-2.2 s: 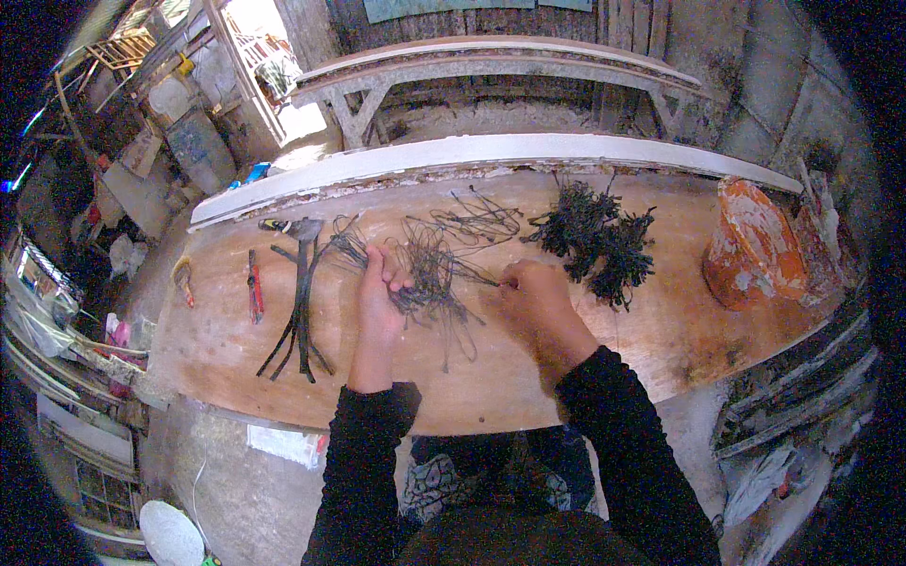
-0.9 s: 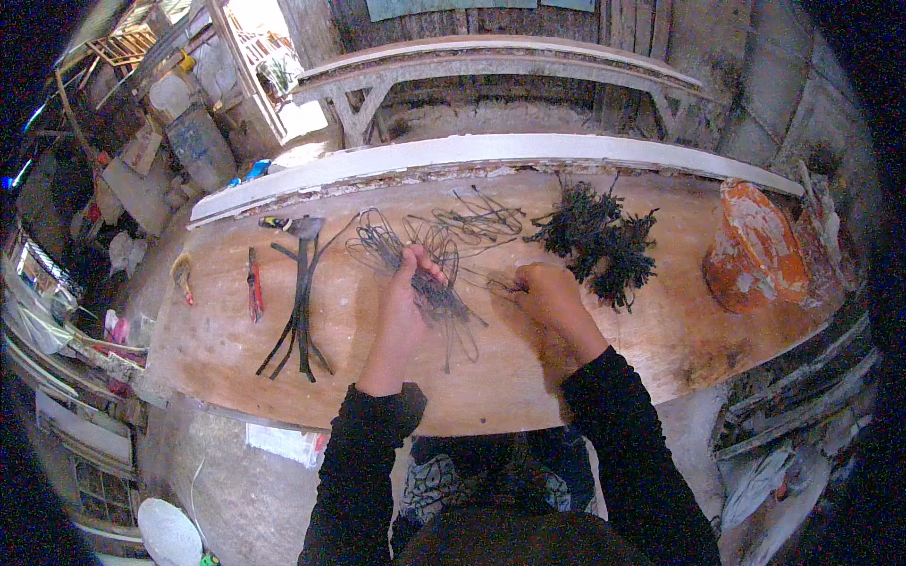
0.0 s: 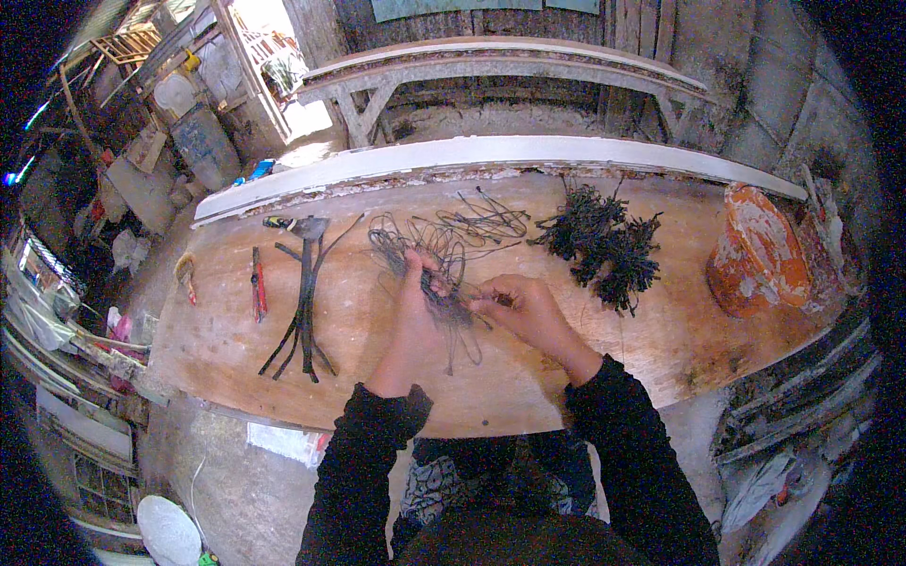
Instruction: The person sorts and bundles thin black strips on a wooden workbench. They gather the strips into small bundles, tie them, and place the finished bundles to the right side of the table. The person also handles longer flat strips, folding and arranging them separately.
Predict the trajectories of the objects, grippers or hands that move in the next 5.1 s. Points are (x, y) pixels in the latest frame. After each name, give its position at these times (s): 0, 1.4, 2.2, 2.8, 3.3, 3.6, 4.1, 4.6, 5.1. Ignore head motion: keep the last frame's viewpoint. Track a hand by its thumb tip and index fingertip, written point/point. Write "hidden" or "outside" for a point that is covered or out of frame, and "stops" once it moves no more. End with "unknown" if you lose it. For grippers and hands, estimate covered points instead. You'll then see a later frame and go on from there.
bundle of thin black looped strips: (422, 275) (381, 272) (464, 290) (412, 271) (404, 272) (436, 280) (413, 269) (463, 284) (378, 269)
left hand: (410, 254)/(428, 267) (355, 247)/(379, 258) (484, 300)/(479, 301) (407, 247)/(427, 259) (404, 250)/(417, 249) (452, 269)/(458, 264) (416, 248)/(437, 244) (484, 286)/(486, 283) (368, 245)/(390, 253)
right hand: (481, 307)/(482, 300) (470, 349)/(472, 346) (492, 283)/(492, 287) (481, 345)/(472, 345) (482, 321)/(474, 318) (501, 271)/(487, 269) (531, 248)/(521, 248) (491, 281)/(487, 271) (534, 304)/(535, 294)

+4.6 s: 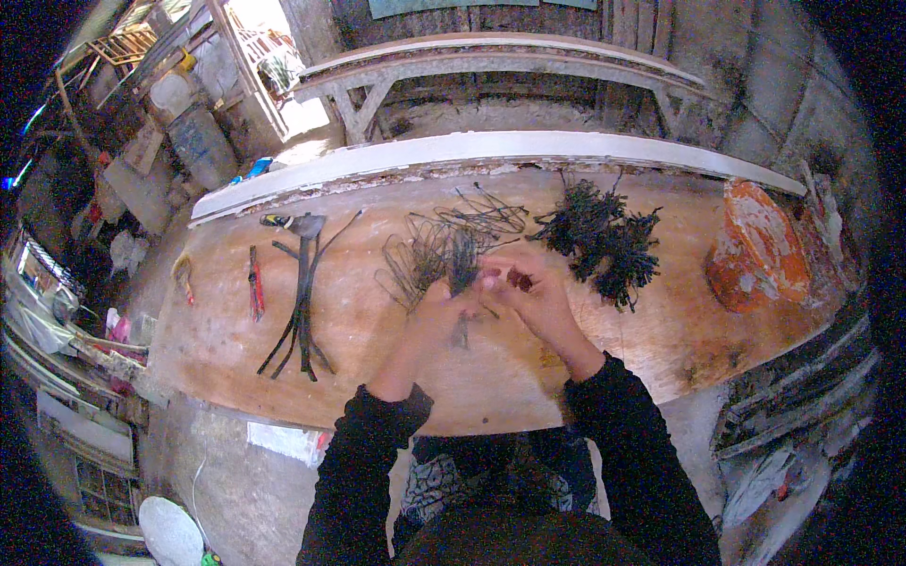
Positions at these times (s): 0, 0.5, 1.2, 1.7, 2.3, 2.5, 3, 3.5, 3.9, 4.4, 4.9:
bundle of thin black looped strips: (462, 280) (376, 266) (421, 271) (415, 270) (400, 267) (365, 267) (389, 259) (403, 261) (375, 261) (432, 266) (417, 265)
left hand: (482, 283)/(484, 279) (366, 243)/(388, 250) (423, 251)/(438, 261) (412, 247)/(432, 251) (396, 246)/(413, 257) (348, 242)/(367, 245) (383, 238)/(404, 242) (397, 242)/(417, 253) (363, 241)/(384, 255) (442, 251)/(454, 258) (423, 252)/(433, 267)
right hand: (489, 278)/(486, 267) (533, 300)/(534, 291) (484, 294)/(485, 286) (506, 272)/(509, 266) (470, 303)/(471, 293) (464, 295)/(466, 279) (547, 269)/(546, 263) (449, 285)/(449, 271) (470, 289)/(476, 281) (452, 291)/(453, 286) (452, 284)/(446, 268)

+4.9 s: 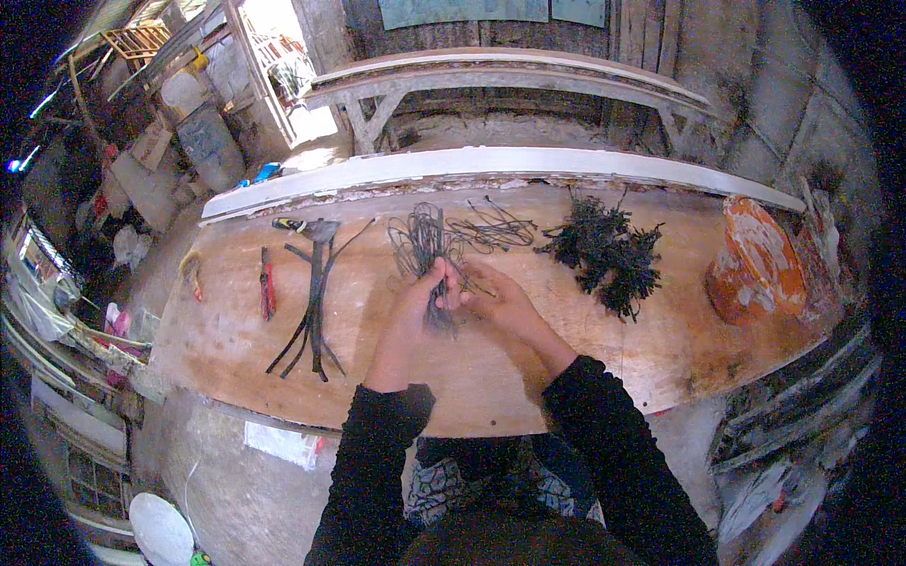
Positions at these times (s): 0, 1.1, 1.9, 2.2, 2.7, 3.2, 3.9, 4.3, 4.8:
bundle of thin black looped strips: (432, 272) (413, 270) (390, 267) (380, 271) (434, 273) (428, 271) (442, 276) (462, 285) (455, 282)
left hand: (438, 259)/(447, 274) (428, 259)/(439, 264) (378, 245)/(398, 256) (371, 245)/(386, 263) (450, 260)/(459, 257) (439, 258)/(441, 270) (456, 264)/(462, 273) (480, 285)/(478, 304) (467, 274)/(474, 295)
right hand: (465, 291)/(459, 275) (564, 224)/(548, 228) (481, 295)/(488, 283) (490, 293)/(497, 286) (481, 278)/(484, 275) (499, 261)/(497, 265) (469, 297)/(471, 293) (484, 278)/(486, 264) (576, 217)/(563, 214)

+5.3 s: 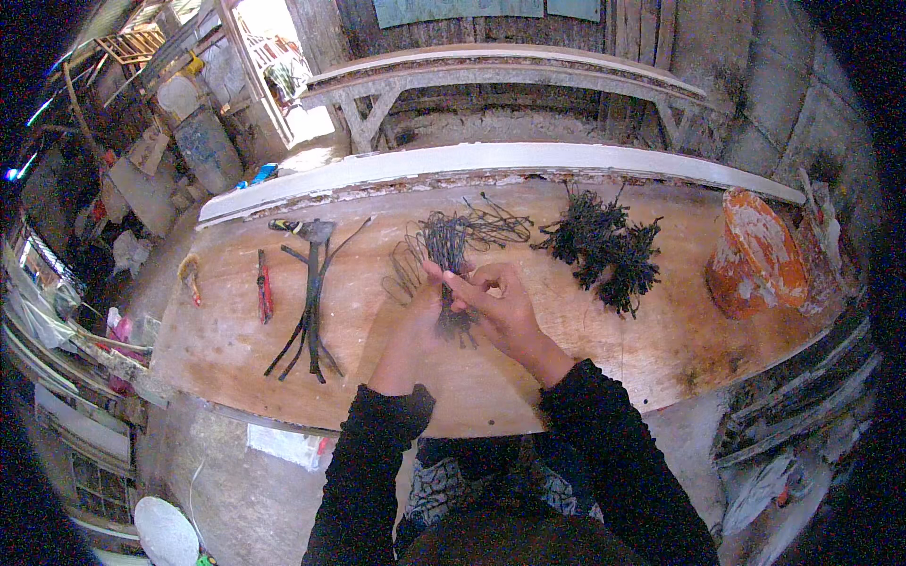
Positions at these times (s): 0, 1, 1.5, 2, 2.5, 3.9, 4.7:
bundle of thin black looped strips: (450, 277) (367, 265) (420, 271) (406, 270) (386, 265) (433, 273) (405, 266)
left hand: (431, 261)/(468, 269) (355, 247)/(375, 254) (423, 251)/(439, 258) (403, 248)/(419, 266) (370, 247)/(397, 260) (443, 260)/(452, 267) (401, 256)/(413, 266)
right hand: (465, 305)/(448, 279) (466, 307)/(463, 295) (492, 262)/(490, 261) (458, 306)/(455, 301) (477, 300)/(475, 287) (464, 298)/(462, 279) (471, 303)/(475, 274)

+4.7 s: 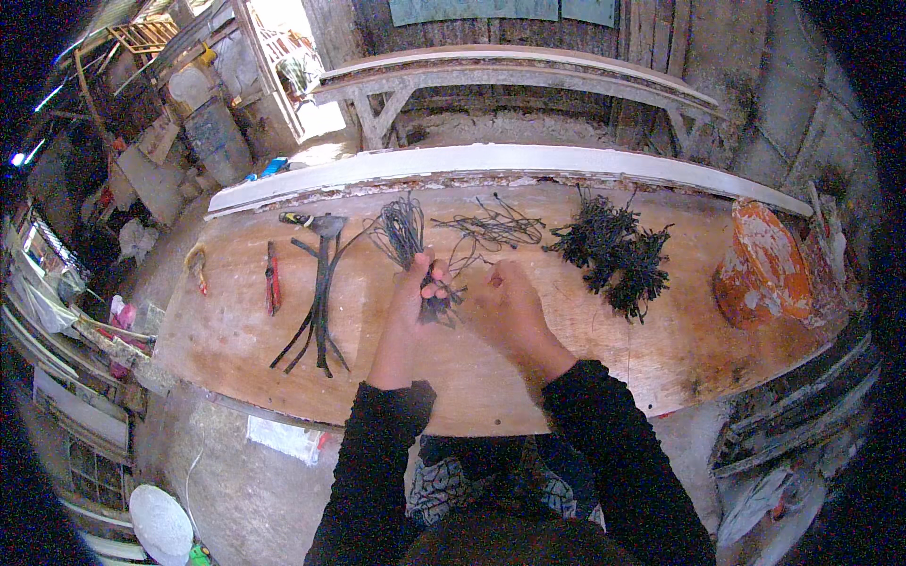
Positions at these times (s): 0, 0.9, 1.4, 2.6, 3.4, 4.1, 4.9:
bundle of thin black looped strips: (418, 263) (432, 271) (418, 264) (413, 264) (451, 276) (346, 263) (427, 266)
left hand: (415, 253)/(426, 264) (435, 269)/(443, 279) (422, 246)/(433, 257) (410, 247)/(424, 251) (460, 261)/(469, 271) (335, 247)/(350, 255) (429, 248)/(444, 250)
right hand: (481, 303)/(487, 274) (496, 286)/(500, 274) (512, 258)/(520, 256) (480, 298)/(498, 280) (509, 253)/(506, 269) (458, 312)/(457, 297) (494, 273)/(493, 270)

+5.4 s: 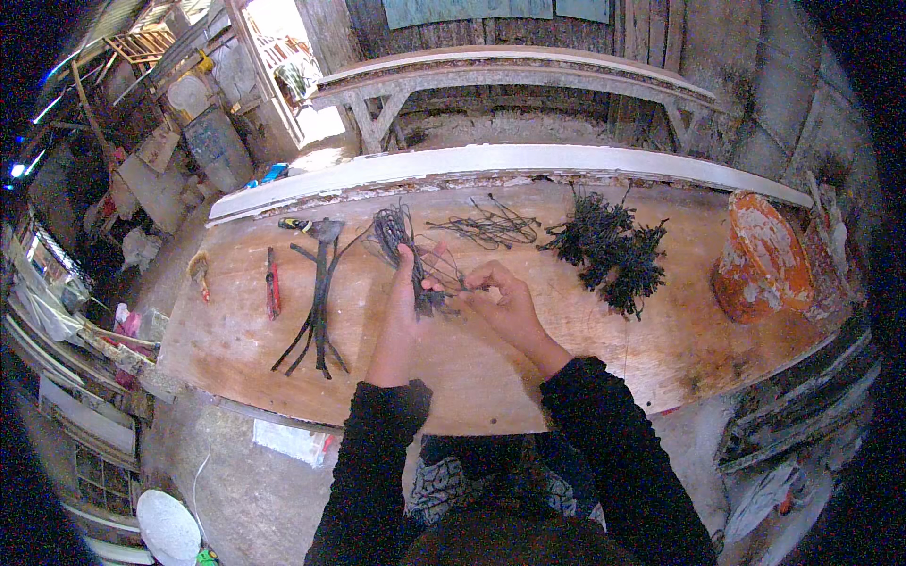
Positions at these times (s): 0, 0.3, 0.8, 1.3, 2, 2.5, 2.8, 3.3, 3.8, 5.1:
bundle of thin black looped strips: (411, 263) (409, 263) (390, 261) (408, 264) (432, 268) (400, 263) (386, 262) (407, 266) (455, 282) (472, 297)
left hand: (401, 246)/(429, 248) (400, 248)/(427, 250) (379, 245)/(403, 247) (410, 249)/(423, 248) (435, 261)/(447, 260) (416, 261)/(416, 254) (397, 257)/(396, 251) (417, 256)/(425, 253) (461, 285)/(458, 291) (483, 328)/(475, 322)
right hand: (464, 298)/(469, 285) (466, 294)/(471, 278) (468, 295)/(471, 285) (505, 260)/(510, 253) (459, 306)/(458, 295) (470, 301)/(465, 290) (478, 291)/(474, 283) (501, 273)/(491, 267) (483, 298)/(472, 291) (475, 310)/(469, 293)

